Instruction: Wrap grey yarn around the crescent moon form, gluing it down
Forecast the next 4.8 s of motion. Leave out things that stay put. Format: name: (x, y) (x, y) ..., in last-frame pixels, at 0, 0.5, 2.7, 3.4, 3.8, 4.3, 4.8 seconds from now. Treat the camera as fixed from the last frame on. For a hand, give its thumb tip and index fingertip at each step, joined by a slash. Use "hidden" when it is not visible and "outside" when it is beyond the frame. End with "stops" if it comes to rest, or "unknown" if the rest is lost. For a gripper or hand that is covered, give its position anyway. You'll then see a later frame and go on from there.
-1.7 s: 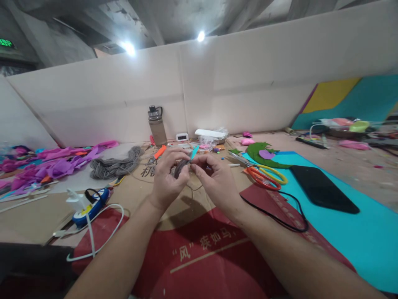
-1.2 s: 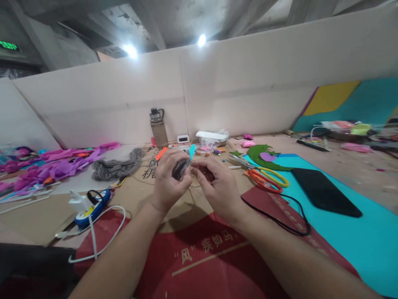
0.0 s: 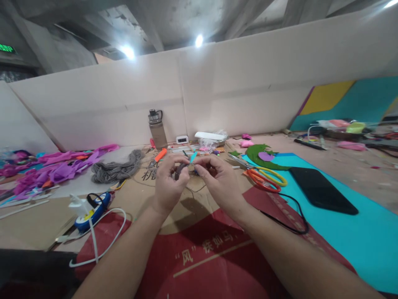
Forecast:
yarn-wrapped teal crescent moon: (181, 170) (180, 171) (166, 162) (161, 159) stops
blue hot glue gun: hidden hidden (212, 160) (202, 155) stops
left hand: (184, 169)/(189, 164) (186, 170)/(190, 164) (170, 161)/(171, 155) (165, 160)/(167, 151) stops
right hand: (196, 165)/(194, 166) (197, 164)/(194, 165) (210, 172)/(211, 171) (201, 171)/(197, 165) (200, 171)/(196, 169) stops

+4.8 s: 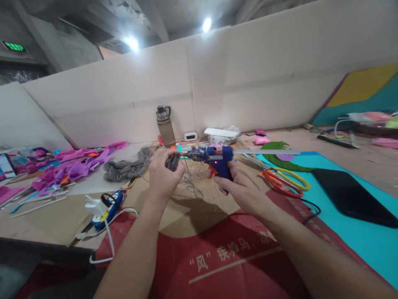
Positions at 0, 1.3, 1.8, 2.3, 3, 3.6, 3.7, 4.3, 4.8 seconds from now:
yarn-wrapped teal crescent moon: (173, 161) (173, 161) (173, 161) (173, 161) (171, 161) (171, 161) (173, 161) (183, 166) (187, 169)
blue hot glue gun: (216, 157) (217, 158) (217, 158) (218, 158) (218, 157) (224, 164) (223, 168) hidden hidden
left hand: (179, 162)/(180, 153) (179, 162)/(180, 153) (179, 162)/(180, 153) (178, 162)/(180, 153) (178, 161)/(178, 153) (177, 160)/(177, 152) (178, 161)/(179, 152) (191, 165)/(190, 159) (194, 167)/(195, 162)
right hand: (214, 174)/(208, 171) (215, 175)/(211, 174) (215, 175)/(212, 174) (215, 175)/(213, 174) (215, 176)/(214, 173) (221, 174)/(222, 170) (222, 177)/(226, 175) (198, 167)/(201, 161) (203, 164)/(199, 164)

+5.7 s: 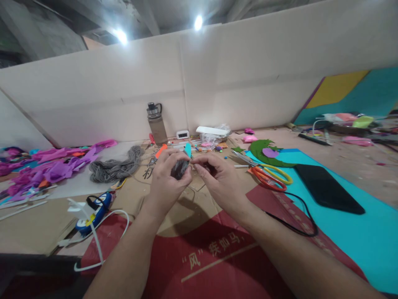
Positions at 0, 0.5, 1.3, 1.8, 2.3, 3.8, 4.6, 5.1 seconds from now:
yarn-wrapped teal crescent moon: (180, 169) (180, 168) (181, 185) (180, 193) (177, 196) (178, 193) (177, 172) (177, 172)
left hand: (186, 167)/(190, 160) (187, 167)/(190, 161) (191, 165)/(189, 160) (183, 158)/(179, 154) (177, 157)/(177, 156) (184, 167)/(181, 163) (182, 174)/(181, 170) (182, 174)/(182, 169)
right hand: (195, 165)/(192, 165) (198, 163)/(194, 162) (198, 160)/(198, 162) (199, 156)/(197, 157) (194, 159)/(182, 158) (203, 173)/(187, 164) (203, 176)/(188, 171) (204, 177)/(188, 171)

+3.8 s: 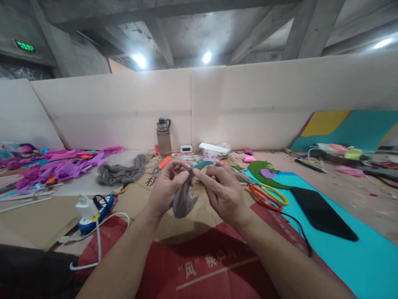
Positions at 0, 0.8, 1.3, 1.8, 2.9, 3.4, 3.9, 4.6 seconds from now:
yarn-wrapped teal crescent moon: (183, 195) (184, 177) (184, 177) (191, 172) (184, 196) stops
left hand: (190, 172)/(188, 169) (188, 179)/(189, 174) (188, 178)/(189, 174) (189, 175)/(188, 174) (187, 166)/(185, 166) (183, 169)/(188, 164) (188, 169)/(191, 164) (191, 175)/(192, 162)

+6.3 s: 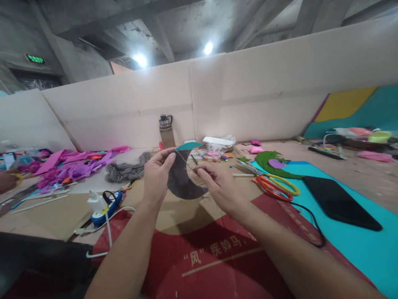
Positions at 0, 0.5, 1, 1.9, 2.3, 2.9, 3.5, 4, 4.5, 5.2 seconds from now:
yarn-wrapped teal crescent moon: (179, 176) (172, 173) (169, 172) (178, 178) stops
blue hot glue gun: hidden (220, 177) (235, 152) (210, 156) (208, 156) (209, 157) (211, 155) (213, 154) (212, 155) (210, 156)
left hand: (176, 154)/(176, 148) (166, 150)/(164, 146) (162, 150)/(160, 147) (174, 153)/(173, 149) stops
right hand: (199, 168)/(194, 171) (219, 182)/(225, 187) (229, 162)/(231, 159) (204, 170)/(201, 162) (203, 170)/(201, 162) (203, 169)/(202, 160) (206, 168)/(203, 159) (207, 166)/(205, 156) (205, 168)/(202, 160) (204, 169)/(202, 155)

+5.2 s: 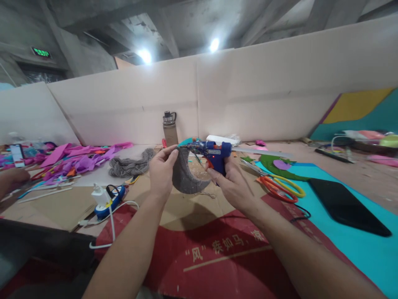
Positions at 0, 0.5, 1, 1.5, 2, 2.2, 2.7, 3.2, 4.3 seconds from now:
yarn-wrapped teal crescent moon: (181, 174) (179, 172) (178, 171) (176, 170) (179, 174) (184, 176) (185, 178) (185, 179) (189, 181)
blue hot glue gun: (216, 154) (219, 151) (220, 150) (225, 150) (226, 175) (226, 175) (226, 175) hidden hidden
left hand: (179, 149)/(178, 145) (177, 149)/(176, 144) (175, 148)/(173, 144) (172, 147)/(169, 143) (177, 148)/(176, 144) (183, 150)/(182, 146) (186, 151)/(186, 148) (185, 151)/(184, 150) (190, 153)/(189, 153)
right hand: (208, 166)/(207, 153) (211, 164)/(209, 158) (212, 163)/(211, 156) (217, 162)/(219, 157) (222, 162)/(227, 165) (197, 162)/(203, 162) (199, 164)/(200, 168) (205, 158)/(207, 160) (208, 154)/(211, 158)

